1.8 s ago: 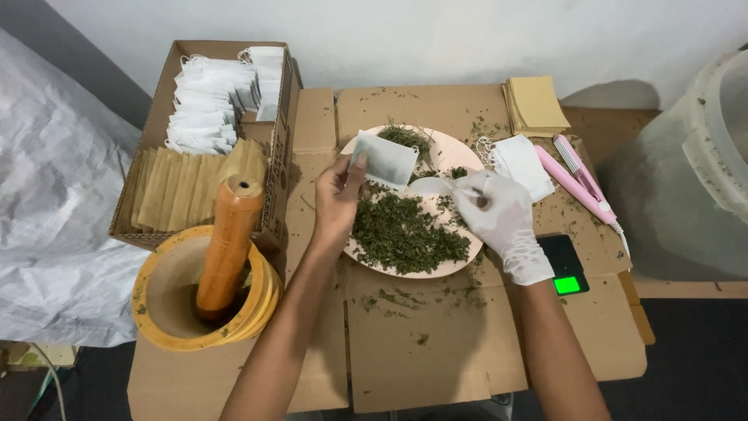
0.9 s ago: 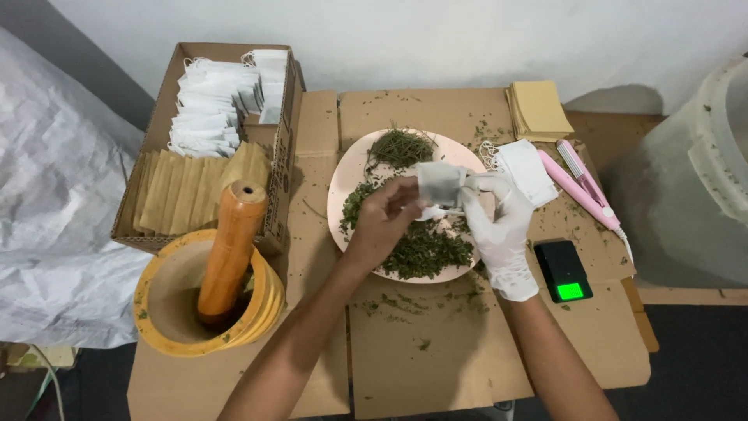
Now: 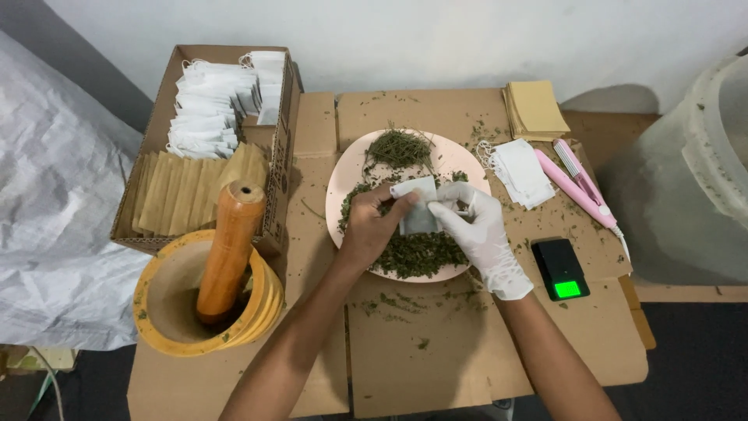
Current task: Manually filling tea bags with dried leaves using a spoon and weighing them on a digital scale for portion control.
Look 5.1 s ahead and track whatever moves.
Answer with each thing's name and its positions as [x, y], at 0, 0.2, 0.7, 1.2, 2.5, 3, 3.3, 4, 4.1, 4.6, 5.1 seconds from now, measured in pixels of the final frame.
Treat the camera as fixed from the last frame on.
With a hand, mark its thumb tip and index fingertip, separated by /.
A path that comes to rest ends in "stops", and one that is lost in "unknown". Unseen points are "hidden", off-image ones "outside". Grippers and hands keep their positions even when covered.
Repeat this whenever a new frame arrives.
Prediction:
white tea bag: [416, 205] [414, 200] [423, 184] [416, 189] [407, 186] [413, 175] [409, 175] [395, 177] [388, 173] [382, 152] [424, 190]
white plastic spoon: [441, 211] [441, 211] [441, 211] hidden [451, 184] [456, 178] [451, 182] [448, 192] [448, 189] [436, 201] [443, 210]
left hand: [415, 192]/[419, 194] [414, 194]/[408, 199] [420, 198]/[404, 165] [425, 208]/[404, 166] [389, 200]/[397, 176] [406, 192]/[386, 165] [396, 183]/[395, 176] [377, 173]/[378, 164] [370, 170]/[372, 162] [363, 167]/[364, 159] [431, 211]/[427, 189]
right hand: [431, 203]/[432, 202] [430, 202]/[432, 197] [438, 197]/[441, 191] [426, 210]/[430, 201] [458, 191]/[453, 183] [463, 189]/[461, 178] [455, 191]/[450, 178] [447, 199]/[445, 185] [451, 196]/[448, 182] [444, 203]/[439, 191] [445, 201]/[447, 192]

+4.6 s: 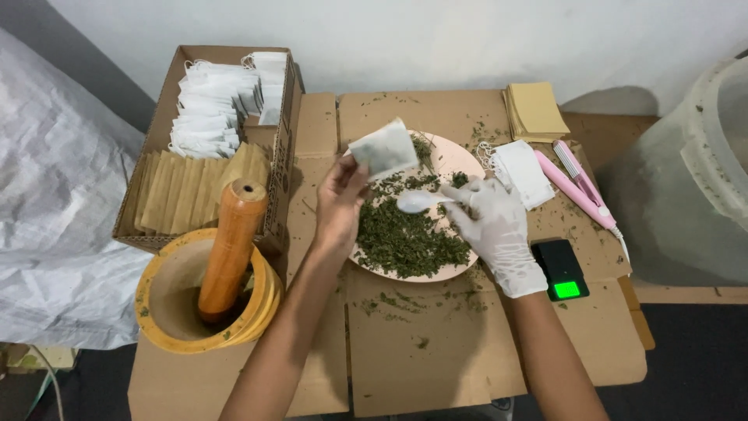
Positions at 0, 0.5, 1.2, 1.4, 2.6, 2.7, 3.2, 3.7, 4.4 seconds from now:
white tea bag: [383, 151] [426, 189] [435, 191] [452, 197] [574, 249] [573, 250] [576, 251] [576, 251] [592, 220]
left hand: [365, 166]/[366, 157] [432, 210]/[428, 188] [420, 206]/[423, 202] [439, 208]/[443, 205] [548, 226]/[544, 229] [548, 225]/[542, 230] [547, 226]/[542, 229] [548, 226]/[544, 228] [602, 241]/[614, 195]
right hand: [445, 202]/[440, 190] [446, 200]/[448, 191] [450, 200]/[452, 191] [464, 199]/[471, 198] [596, 255]/[608, 243] [597, 257]/[610, 244] [613, 256]/[628, 241] [621, 261]/[634, 243] [610, 228]/[611, 223]

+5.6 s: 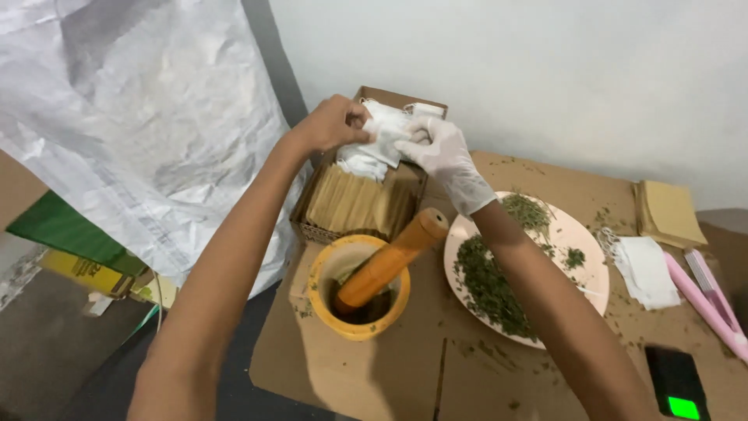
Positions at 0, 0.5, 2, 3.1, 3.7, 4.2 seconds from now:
white tea bag: [386, 137] [363, 155] [362, 162] [366, 161] stops
left hand: [368, 139]/[366, 131] [353, 160]/[354, 151] [344, 158]/[350, 151] [345, 156]/[349, 152] [348, 157]/[357, 155] [372, 122]/[386, 119]
right hand: [397, 146]/[405, 131] [378, 157]/[386, 144] [367, 167]/[376, 160] [370, 173]/[372, 163] [371, 168]/[374, 157] [408, 138]/[410, 130]

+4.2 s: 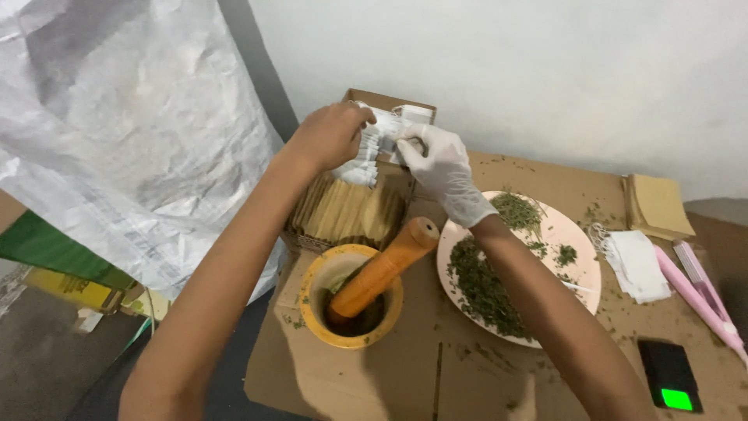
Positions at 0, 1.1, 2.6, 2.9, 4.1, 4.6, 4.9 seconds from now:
white tea bag: hidden [638, 260] [585, 267] [547, 254] [544, 270] [539, 269] [532, 269]
left hand: [356, 132]/[370, 127] [591, 328]/[610, 312] [567, 273]/[554, 272] [536, 264]/[530, 263] [541, 262]/[535, 261] stops
right hand: [394, 146]/[395, 138] [644, 289]/[650, 259] [614, 268]/[651, 251] [542, 261]/[556, 249] [549, 272]/[559, 263] [536, 275]/[551, 264] [536, 274]/[550, 269]

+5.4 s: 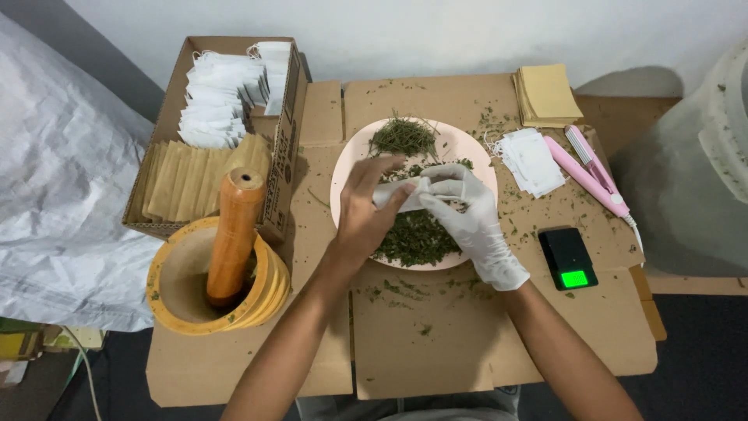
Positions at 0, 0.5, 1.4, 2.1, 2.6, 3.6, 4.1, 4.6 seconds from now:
white plastic spoon: hidden hidden [434, 197] [396, 187] [480, 183] [474, 156] [450, 160] [426, 159]
white tea bag: [401, 194] [404, 193] [377, 172] [355, 163] [361, 164] [390, 181] [401, 187] [400, 176]
left hand: [415, 185]/[404, 166] [422, 207]/[416, 159] [385, 178]/[368, 147] [373, 164]/[353, 139] [381, 167]/[361, 138] [404, 192]/[391, 158] [415, 202]/[404, 163] [409, 189]/[396, 154]
right hand: [414, 195]/[420, 189] [421, 189]/[423, 182] [447, 197]/[447, 187] [400, 180]/[398, 183] [492, 180]/[499, 179] [490, 159]/[487, 153] [479, 157]/[473, 163] [456, 173]/[446, 158]

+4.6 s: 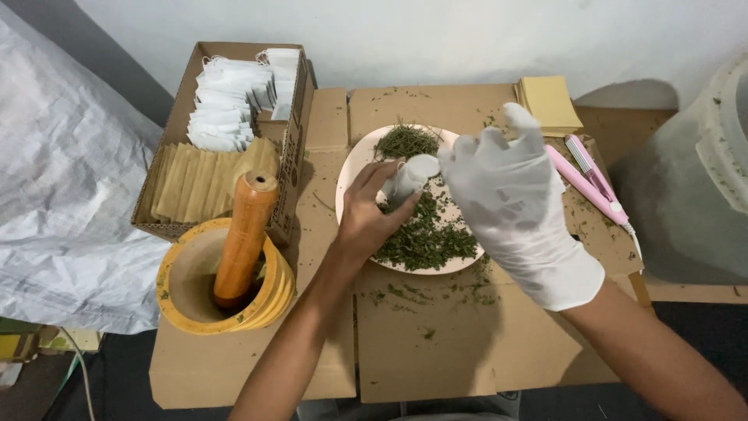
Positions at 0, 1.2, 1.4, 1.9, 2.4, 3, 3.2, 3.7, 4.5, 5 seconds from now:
white plastic spoon: [435, 165] [432, 221] [445, 206] [466, 199] [458, 199] [463, 160] [446, 166] [454, 147] [398, 171] [401, 164]
white tea bag: [408, 181] [381, 163] [381, 164] [381, 165] [383, 166] [408, 187] [409, 187] [399, 181] [397, 196] [397, 194]
left hand: [417, 194]/[404, 160] [395, 175]/[370, 140] [396, 175]/[371, 139] [397, 178]/[374, 141] [398, 177]/[374, 141] [421, 199]/[409, 158] [421, 201]/[408, 163] [412, 192]/[395, 151] [415, 199]/[408, 166] [413, 195]/[405, 169]
right hand: [465, 179]/[455, 164] [437, 226]/[435, 218] [451, 207]/[450, 206] [476, 205]/[476, 205] [476, 204]/[478, 202] [471, 157]/[473, 146] [462, 149]/[485, 159] [485, 140]/[498, 163] [399, 180]/[406, 172] [401, 185]/[410, 174]

